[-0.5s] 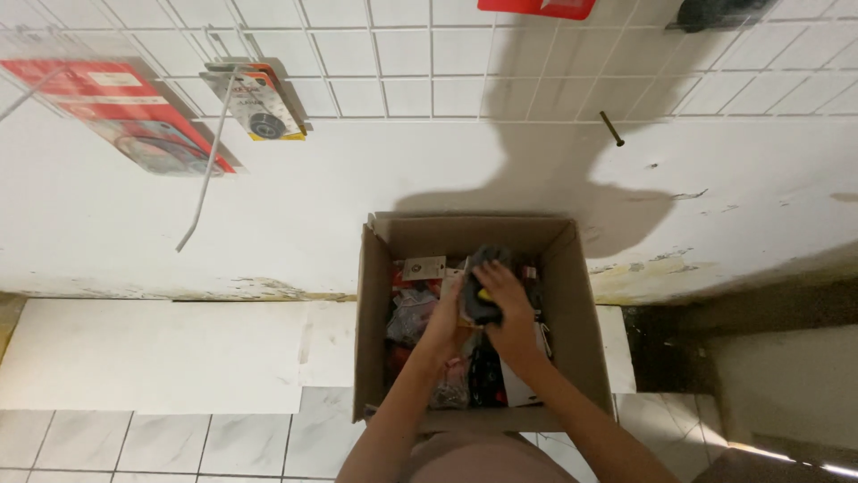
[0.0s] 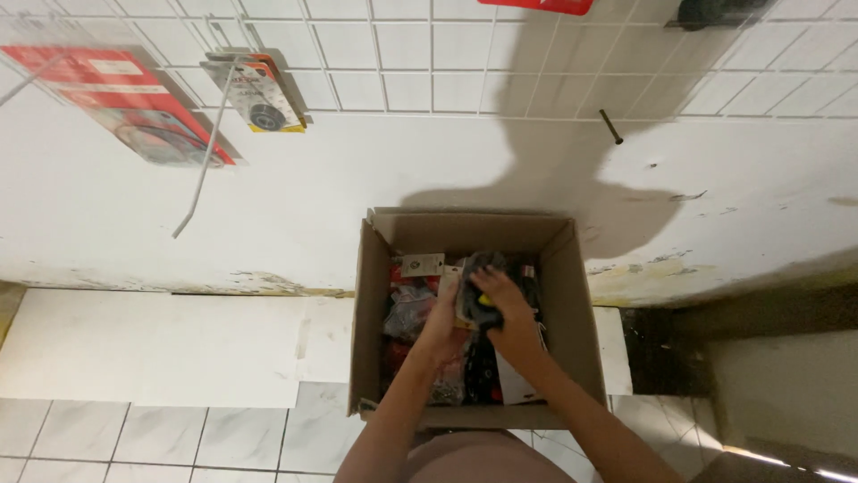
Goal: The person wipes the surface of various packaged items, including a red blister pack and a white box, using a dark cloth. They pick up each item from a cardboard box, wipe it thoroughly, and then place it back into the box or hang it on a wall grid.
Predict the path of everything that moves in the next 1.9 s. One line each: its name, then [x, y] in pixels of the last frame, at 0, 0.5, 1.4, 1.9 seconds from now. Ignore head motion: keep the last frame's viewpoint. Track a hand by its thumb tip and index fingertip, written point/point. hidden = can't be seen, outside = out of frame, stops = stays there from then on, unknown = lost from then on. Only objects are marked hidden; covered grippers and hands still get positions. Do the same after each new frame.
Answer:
right hand: [492, 323]/[470, 276] [476, 314]/[461, 277] [483, 314]/[465, 268] [479, 323]/[458, 275]

